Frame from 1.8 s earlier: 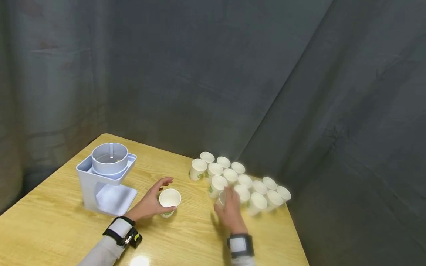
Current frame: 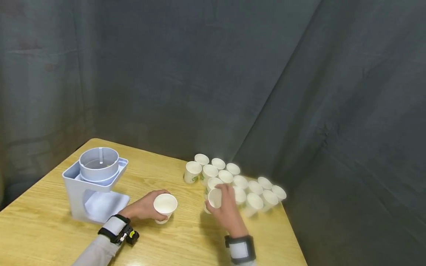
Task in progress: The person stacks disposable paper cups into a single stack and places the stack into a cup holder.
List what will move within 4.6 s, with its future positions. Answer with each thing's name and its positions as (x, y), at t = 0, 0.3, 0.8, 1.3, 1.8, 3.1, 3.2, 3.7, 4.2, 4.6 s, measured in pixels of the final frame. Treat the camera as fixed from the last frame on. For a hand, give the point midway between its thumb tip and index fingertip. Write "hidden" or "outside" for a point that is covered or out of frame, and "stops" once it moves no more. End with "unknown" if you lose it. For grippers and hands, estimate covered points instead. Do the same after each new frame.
white paper cup: (164, 208) (164, 208) (164, 208) (163, 209) (162, 210) (160, 213) (159, 213) (160, 215) (160, 216) (164, 214)
white paper cup: (214, 200) (208, 190) (191, 186) (187, 193) (184, 194) (165, 201) (163, 202) (160, 204) (161, 203) (163, 202)
right hand: (212, 198) (202, 190) (185, 189) (180, 192) (178, 191) (161, 199) (160, 199) (156, 203) (156, 203) (181, 190)

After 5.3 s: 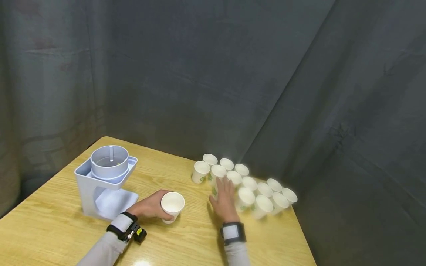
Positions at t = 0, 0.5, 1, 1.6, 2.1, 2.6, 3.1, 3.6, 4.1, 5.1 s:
white paper cup: (218, 190) (217, 191) (214, 193) (210, 202) (207, 203) (201, 190) (184, 197) (178, 201) (175, 201) (172, 203)
right hand: (216, 189) (215, 191) (213, 193) (210, 198) (207, 195) (204, 186) (187, 191) (178, 196) (176, 193) (170, 197)

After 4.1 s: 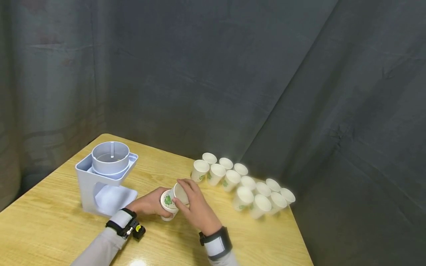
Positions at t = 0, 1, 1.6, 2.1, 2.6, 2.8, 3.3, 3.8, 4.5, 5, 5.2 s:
white paper cup: (176, 197) (173, 198) (169, 201) (171, 200) stops
white paper cup: (200, 170) (200, 170) (200, 170) (200, 170) (200, 170) (200, 170) (196, 170) (194, 174) (195, 189) (196, 197) (197, 198)
right hand: (176, 191) (170, 194) (163, 201) (169, 194) (187, 169) (192, 165) (195, 168) (193, 172) (195, 184) (194, 192) (193, 194)

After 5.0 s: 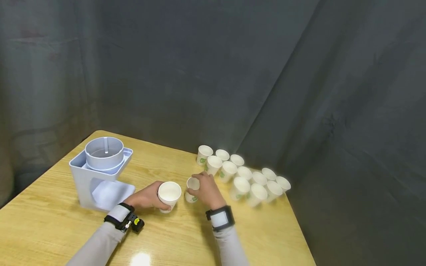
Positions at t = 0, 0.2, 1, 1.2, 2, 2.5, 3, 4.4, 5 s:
white paper cup: (192, 189) (193, 191) (195, 182) (196, 178) (181, 181) (178, 186) (176, 187) (169, 192) (170, 191)
right hand: (190, 185) (190, 186) (194, 178) (196, 175) (185, 178) (177, 182) (172, 185) (170, 180) (196, 153)

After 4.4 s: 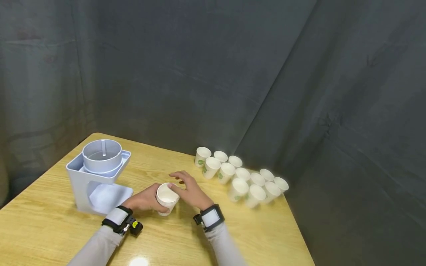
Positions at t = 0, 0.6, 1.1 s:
right hand: (169, 182) (195, 155) (200, 153)

